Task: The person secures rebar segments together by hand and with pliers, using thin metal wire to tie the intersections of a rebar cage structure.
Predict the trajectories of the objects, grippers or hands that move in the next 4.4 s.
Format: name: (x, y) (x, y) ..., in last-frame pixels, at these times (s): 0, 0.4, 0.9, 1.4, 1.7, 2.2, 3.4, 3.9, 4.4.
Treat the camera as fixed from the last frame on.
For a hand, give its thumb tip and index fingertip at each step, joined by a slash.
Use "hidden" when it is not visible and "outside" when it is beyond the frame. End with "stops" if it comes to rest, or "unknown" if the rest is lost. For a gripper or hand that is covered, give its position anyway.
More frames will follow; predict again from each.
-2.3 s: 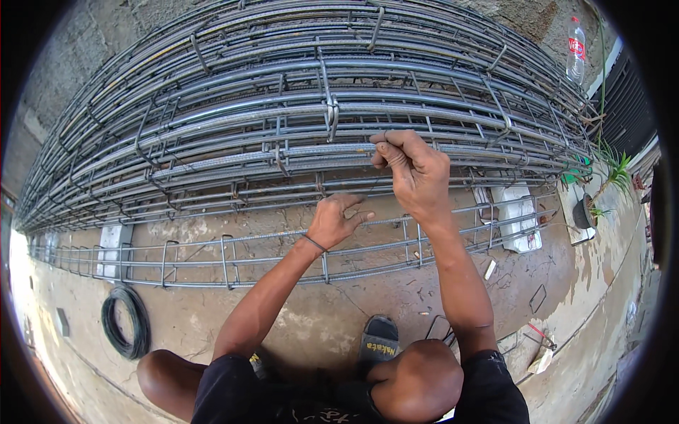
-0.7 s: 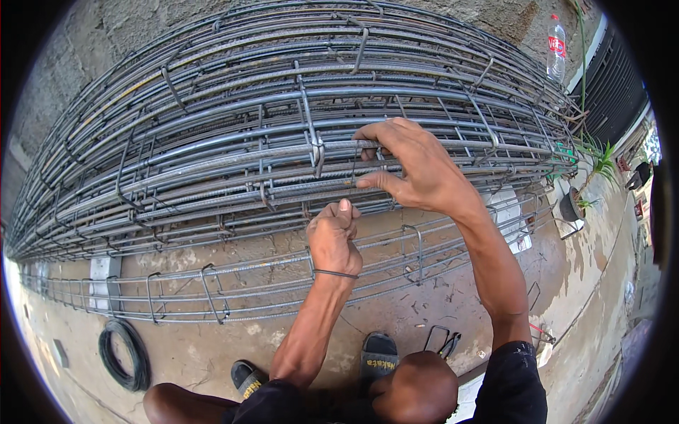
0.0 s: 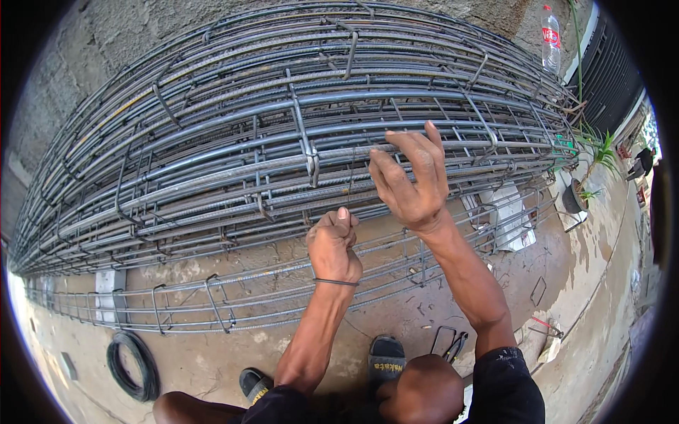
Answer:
short dark tie wire: (350, 182) (350, 179) (343, 188) (341, 181) (343, 171) (342, 170) hidden (288, 169) hidden
left hand: (344, 207)/(350, 220) (346, 210)/(350, 224) (346, 210)/(349, 215) (339, 207)/(346, 219) (347, 207)/(353, 215) (340, 213)/(342, 206) (336, 248)/(329, 249) (335, 249)/(328, 238) (379, 307)/(378, 301)
right hand: (382, 158)/(381, 152) (356, 186)/(361, 179) (345, 175)/(351, 176) (343, 177)/(350, 169) (335, 190)/(350, 197) (347, 178)/(354, 171) (453, 333)/(459, 331) (437, 353)/(442, 346) (399, 356)/(412, 338)

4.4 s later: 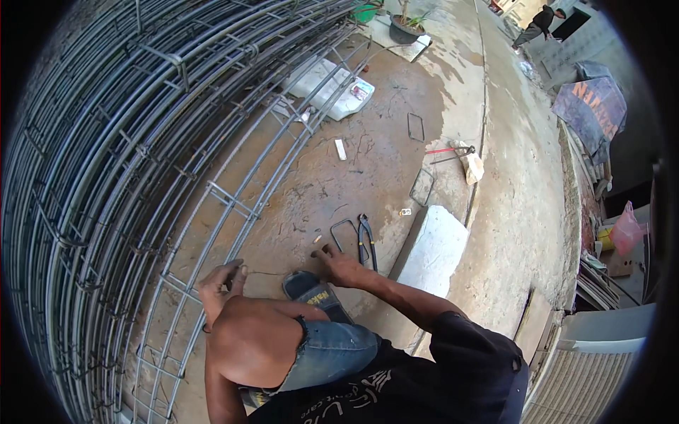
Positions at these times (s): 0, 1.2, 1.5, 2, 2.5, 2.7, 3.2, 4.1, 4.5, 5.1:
long thin tie wire: (271, 273) (189, 284) (191, 288) (194, 251) (182, 315) (196, 305) (157, 355) (164, 303) (151, 328) (101, 336)
left hand: (240, 269)/(236, 263) (130, 281)/(131, 266) (129, 320)/(122, 302) (183, 313)/(157, 262) (158, 310)/(156, 304) (184, 356)/(182, 350) (63, 355)/(61, 350) (175, 359)/(152, 332) (141, 372)/(136, 372) (73, 344)/(63, 340)
right hand: (323, 279)/(319, 257) (277, 275)/(266, 265) (279, 268)/(269, 264) (226, 201)/(222, 196) (226, 309)/(217, 298) (216, 292)/(209, 280) (333, 339)/(309, 340) (187, 269)/(196, 252) (189, 294)/(183, 284) (287, 223)/(279, 228)

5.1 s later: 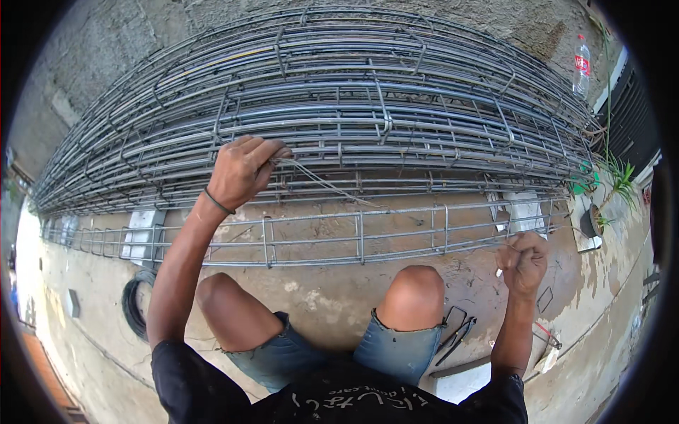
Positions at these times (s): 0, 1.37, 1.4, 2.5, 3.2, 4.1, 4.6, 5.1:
long thin tie wire: (324, 183) (421, 286) (432, 288) (452, 231) (439, 213) (433, 207) (443, 211) (443, 214)
left hand: (287, 154)/(284, 141) (408, 291)/(413, 285) (418, 295)/(425, 289) (441, 214)/(437, 218) (424, 197)/(405, 213) (422, 188)/(414, 184) (441, 202)/(432, 199) (452, 223)/(445, 216)
right hand: (532, 254)/(513, 257) (520, 347)/(525, 341) (509, 333)/(514, 323) (466, 244)/(467, 241) (461, 230)/(463, 230) (441, 218)/(441, 217) (453, 215)/(452, 216) (445, 205)/(445, 210)

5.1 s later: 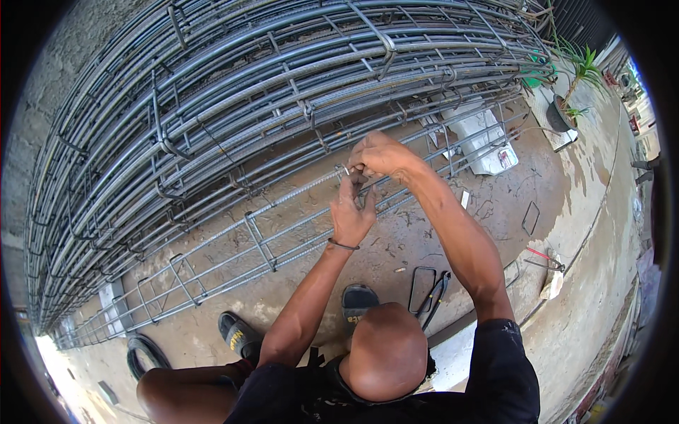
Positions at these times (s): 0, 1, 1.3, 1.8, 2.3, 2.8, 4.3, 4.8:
long thin tie wire: (353, 175) (364, 164) (356, 168) (347, 165) (341, 174) (345, 174) (349, 178) (349, 183)
left hand: (370, 183)/(358, 177) (350, 169)/(347, 170) (347, 167)/(344, 167) (341, 178)/(343, 171) (337, 189)/(336, 188) (348, 184)/(345, 187) (345, 164)/(341, 172) (339, 179)/(335, 167)
right hand: (352, 163)/(355, 168) (376, 161)/(375, 170) (359, 173)/(361, 175) (349, 156)/(347, 151) (341, 162)/(356, 164) (349, 168)/(345, 146) (356, 195)/(356, 191) (362, 184)/(363, 181)

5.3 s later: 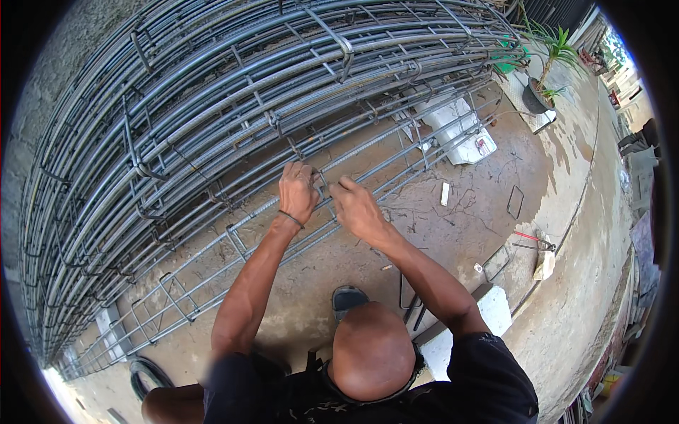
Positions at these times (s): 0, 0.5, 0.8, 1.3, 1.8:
long thin tie wire: (323, 187) (317, 204) (306, 204) (314, 181) (329, 176)
left hand: (314, 179)/(313, 175) (317, 181)/(317, 175) (309, 187)/(306, 181) (313, 184)/(309, 185) (324, 157)/(320, 166)
right hand: (337, 200)/(334, 191) (306, 218)/(303, 209) (308, 229)/(306, 221) (331, 172)/(326, 167) (332, 184)/(334, 180)

